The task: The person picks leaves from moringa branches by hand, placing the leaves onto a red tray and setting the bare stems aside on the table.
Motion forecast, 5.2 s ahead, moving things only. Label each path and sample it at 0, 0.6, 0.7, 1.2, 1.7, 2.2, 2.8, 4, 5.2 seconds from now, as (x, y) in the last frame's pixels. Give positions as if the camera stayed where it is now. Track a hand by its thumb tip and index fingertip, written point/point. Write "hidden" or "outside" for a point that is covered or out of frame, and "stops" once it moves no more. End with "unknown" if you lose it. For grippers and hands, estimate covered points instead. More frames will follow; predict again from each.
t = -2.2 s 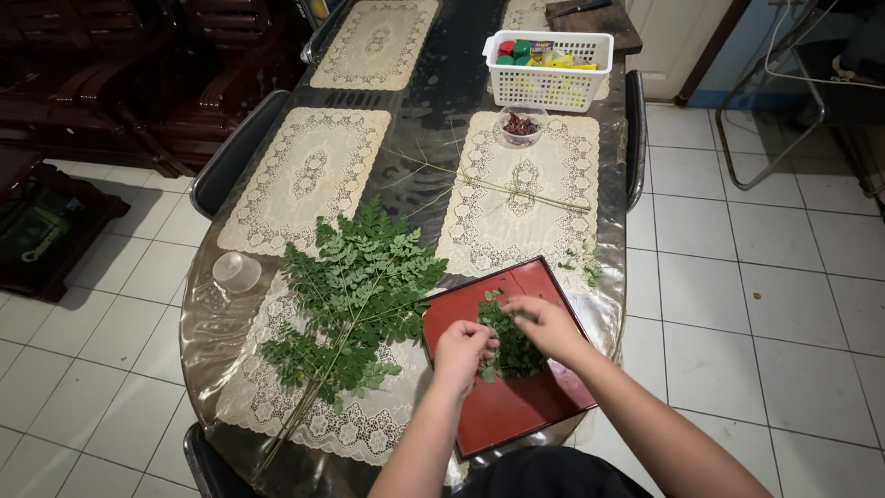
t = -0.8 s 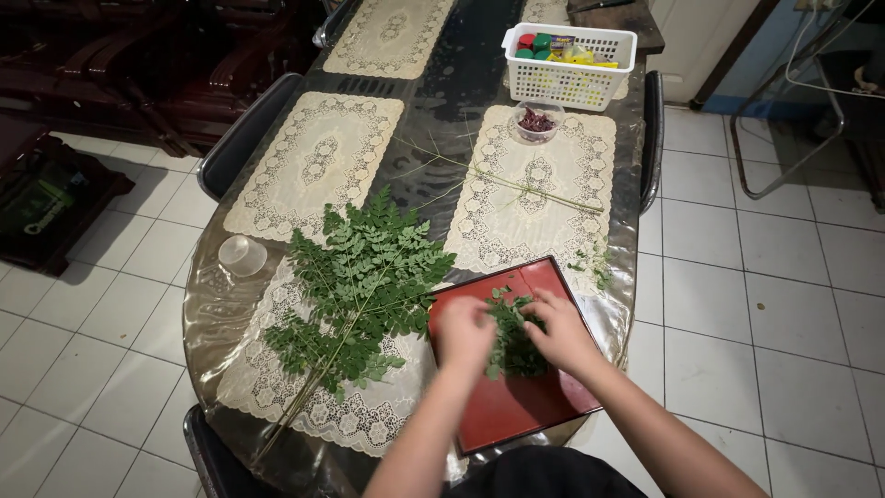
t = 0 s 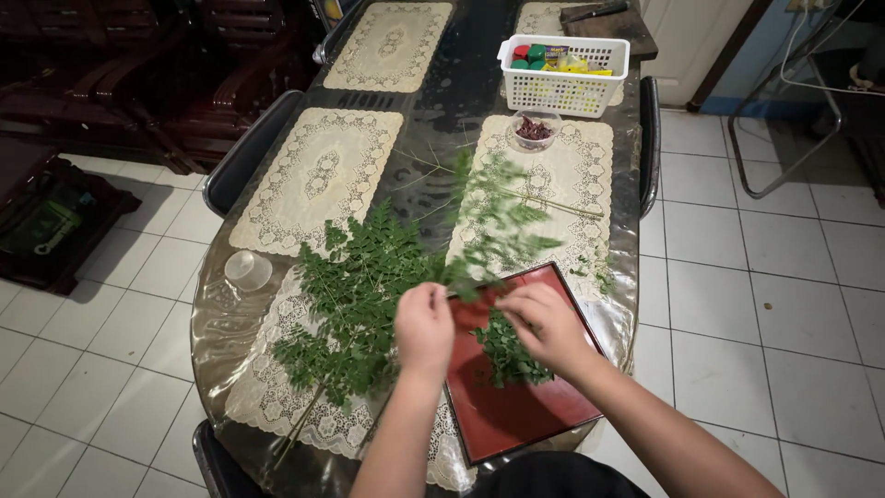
moringa branch: (440, 293) (476, 311) (466, 307) (347, 321) stops
left hand: (440, 290)/(438, 290) (476, 306)/(472, 307) (459, 301)/(456, 299) (385, 308)/(381, 309) (517, 321)/(528, 323) (500, 308)/(524, 322) (512, 332)/(510, 328) (484, 326)/(484, 325) (504, 328)/(500, 326)
right hand: (506, 317)/(503, 306) (513, 324)/(514, 319) (524, 322)/(521, 318) (548, 310)/(543, 319) (527, 305)/(508, 308) (525, 325)/(522, 317) (520, 329)/(520, 323) (533, 328)/(521, 304) (548, 303)/(546, 285)

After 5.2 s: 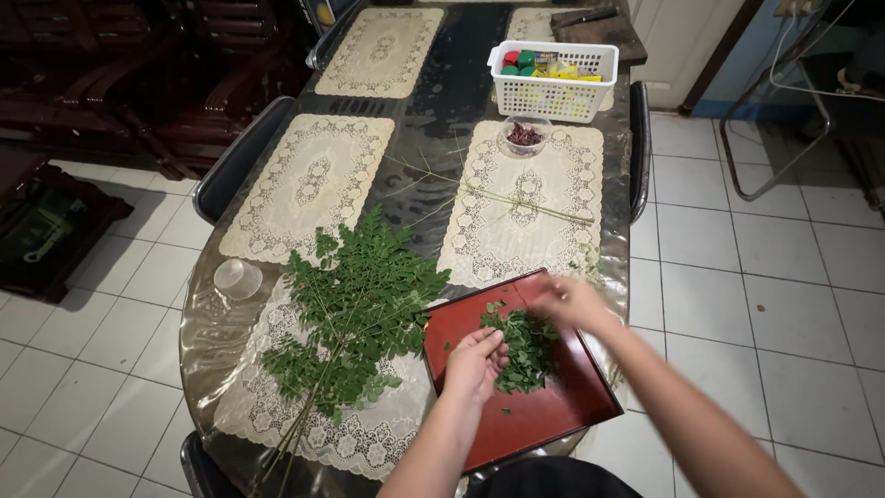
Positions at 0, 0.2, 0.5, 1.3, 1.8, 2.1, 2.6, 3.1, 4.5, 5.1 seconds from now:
moringa branch: (340, 336) (340, 336) (340, 336) (340, 336) (340, 336) (340, 336) (360, 321) (443, 337) (341, 343) (341, 343)
left hand: (496, 334)/(492, 332) (499, 331)/(501, 332) (503, 335)/(507, 333) (496, 334)/(497, 331) (509, 349)/(512, 333) (387, 337)/(381, 321) (369, 325)/(369, 319) (448, 338)/(445, 322) (510, 333)/(517, 339) (497, 340)/(497, 346)
right hand: (540, 308)/(538, 289) (510, 341)/(503, 324) (515, 337)/(511, 331) (514, 323)/(510, 326) (560, 287)/(557, 300) (597, 265)/(603, 271) (529, 289)/(529, 282) (501, 291)/(501, 290) (517, 320)/(502, 320) (523, 322)/(523, 322)

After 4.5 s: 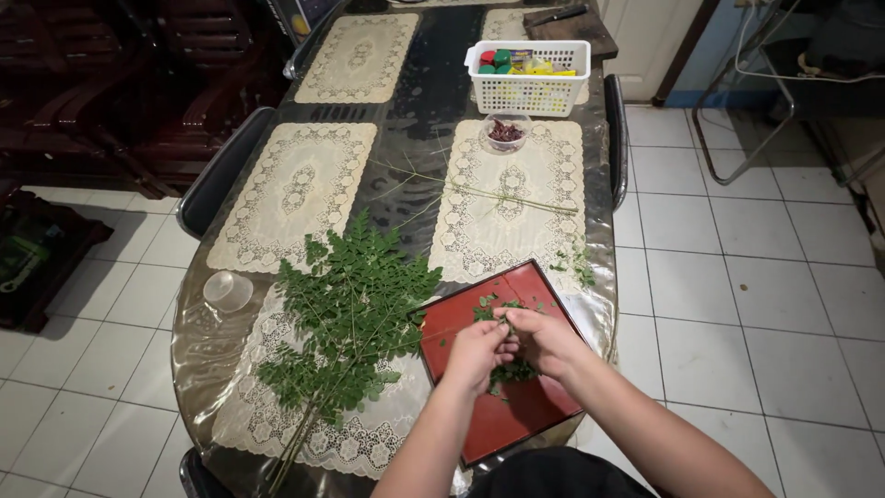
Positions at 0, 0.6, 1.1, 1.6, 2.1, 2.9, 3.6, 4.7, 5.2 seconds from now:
moringa branch: (336, 346) (336, 346) (336, 346) (336, 346) (343, 345) (435, 326) (349, 339) (341, 347) (341, 347)
left hand: (505, 326)/(512, 331) (493, 334)/(493, 340) (500, 338)/(497, 343) (509, 331)/(509, 327) (362, 349)/(351, 344) (439, 333)/(437, 327) (366, 334)/(363, 336) (502, 331)/(501, 329) (480, 332)/(480, 331)
right hand: (511, 313)/(497, 314) (518, 315)/(518, 314) (503, 321)/(516, 337) (525, 297)/(528, 306) (578, 269)/(590, 255) (496, 320)/(487, 314) (552, 289)/(545, 299) (514, 325)/(512, 320) (515, 327)/(511, 317)

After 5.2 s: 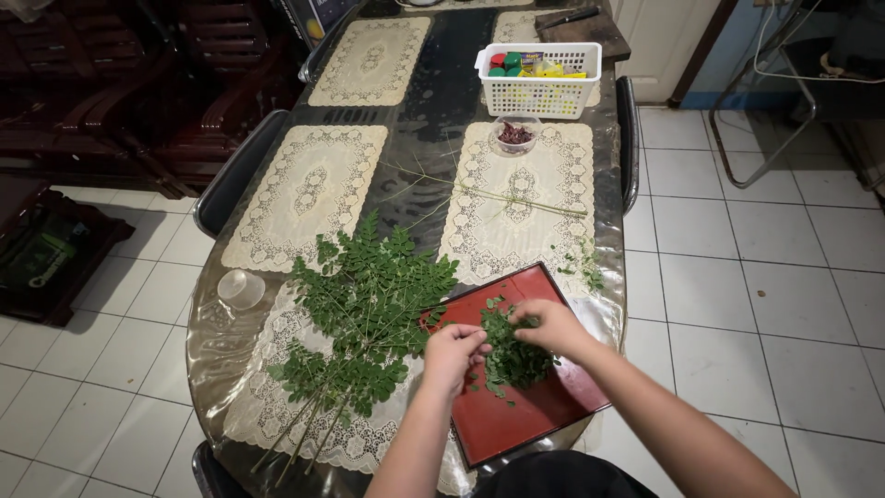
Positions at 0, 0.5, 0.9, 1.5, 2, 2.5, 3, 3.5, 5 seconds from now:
moringa branch: (346, 349) (346, 349) (346, 349) (346, 349) (363, 324) (408, 324) (365, 305) (356, 177) (507, 177)
left hand: (481, 332)/(481, 331) (492, 337)/(494, 335) (471, 334)/(473, 333) (485, 345)/(488, 320) (375, 326)/(380, 322) (414, 339)/(419, 322) (380, 308)/(392, 306) (304, 197)/(315, 193) (483, 327)/(494, 332)
right hand: (516, 327)/(512, 317) (508, 334)/(506, 330) (522, 336)/(521, 329) (554, 288)/(556, 286) (520, 280)/(521, 273) (505, 308)/(501, 305) (563, 306)/(565, 302) (525, 346)/(519, 356) (504, 328)/(506, 324)

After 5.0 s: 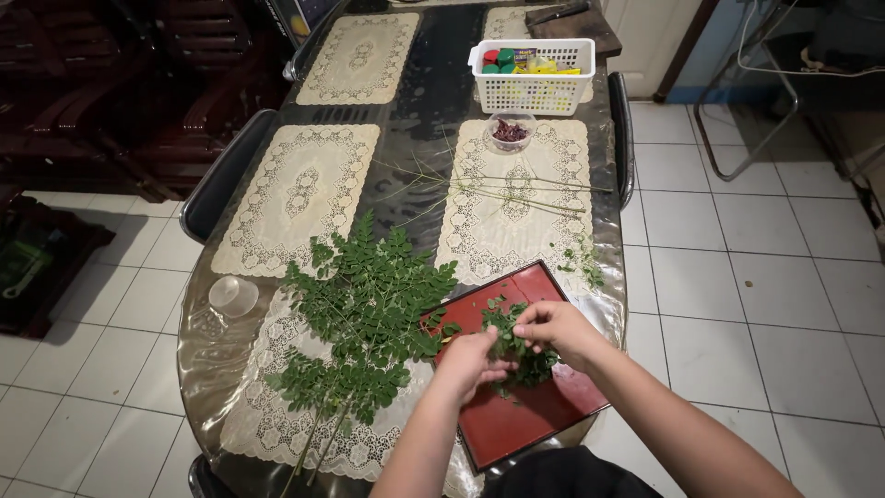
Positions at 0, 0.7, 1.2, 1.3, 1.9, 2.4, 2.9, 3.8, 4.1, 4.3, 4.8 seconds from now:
red square tray: (519, 365) (519, 365) (519, 365) (519, 365) (519, 365) (519, 365) (519, 365) (519, 365) (519, 352) (503, 362) (471, 383)
leafy moringa branch: hidden hidden hidden hidden hidden hidden (363, 321) (363, 321) (363, 321) (361, 322) (329, 322)
left hand: (495, 331)/(506, 335) (502, 344)/(502, 341) (499, 339)/(497, 337) (507, 339)/(505, 337) (521, 339)/(524, 336) (509, 334)/(512, 334) (477, 337)/(475, 339) (524, 367)/(534, 349) (425, 361)/(426, 353) (344, 418)/(336, 417) (320, 410)/(315, 415)
right hand: (517, 331)/(518, 328) (512, 339)/(511, 335) (510, 324)/(518, 333) (510, 330)/(518, 347) (534, 344)/(523, 324) (523, 334)/(521, 330) (524, 337)/(524, 329) (586, 251)/(589, 223) (580, 318)/(587, 314) (567, 330)/(572, 328) (534, 353)/(541, 350)

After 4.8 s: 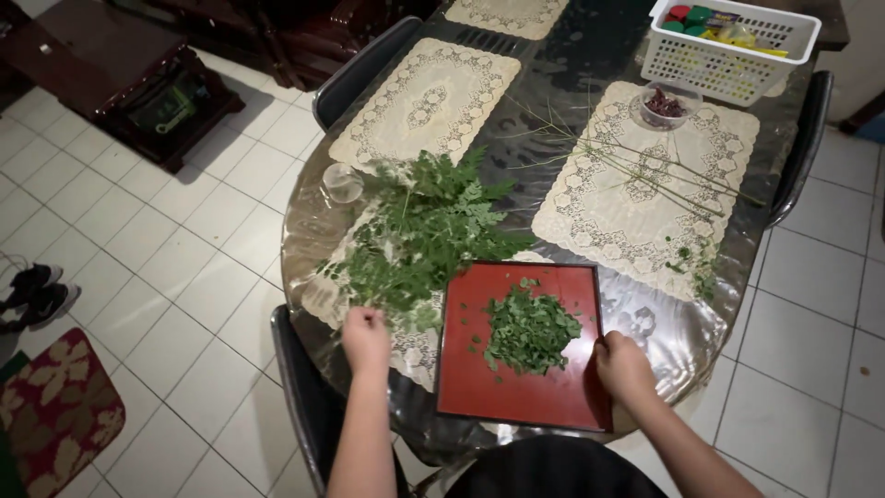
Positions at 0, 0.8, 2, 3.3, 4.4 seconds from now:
leafy moringa branch: (412, 238) (499, 209) (411, 203) (395, 247) (395, 247)
left hand: (379, 313)/(372, 315) (481, 289)/(473, 307) (395, 288)/(402, 308) (517, 317)/(518, 304) (513, 332)/(510, 316)
right hand: (597, 344)/(606, 344) (496, 303)/(494, 293) (562, 317)/(561, 325) (542, 320)/(540, 316) (517, 328)/(515, 323)

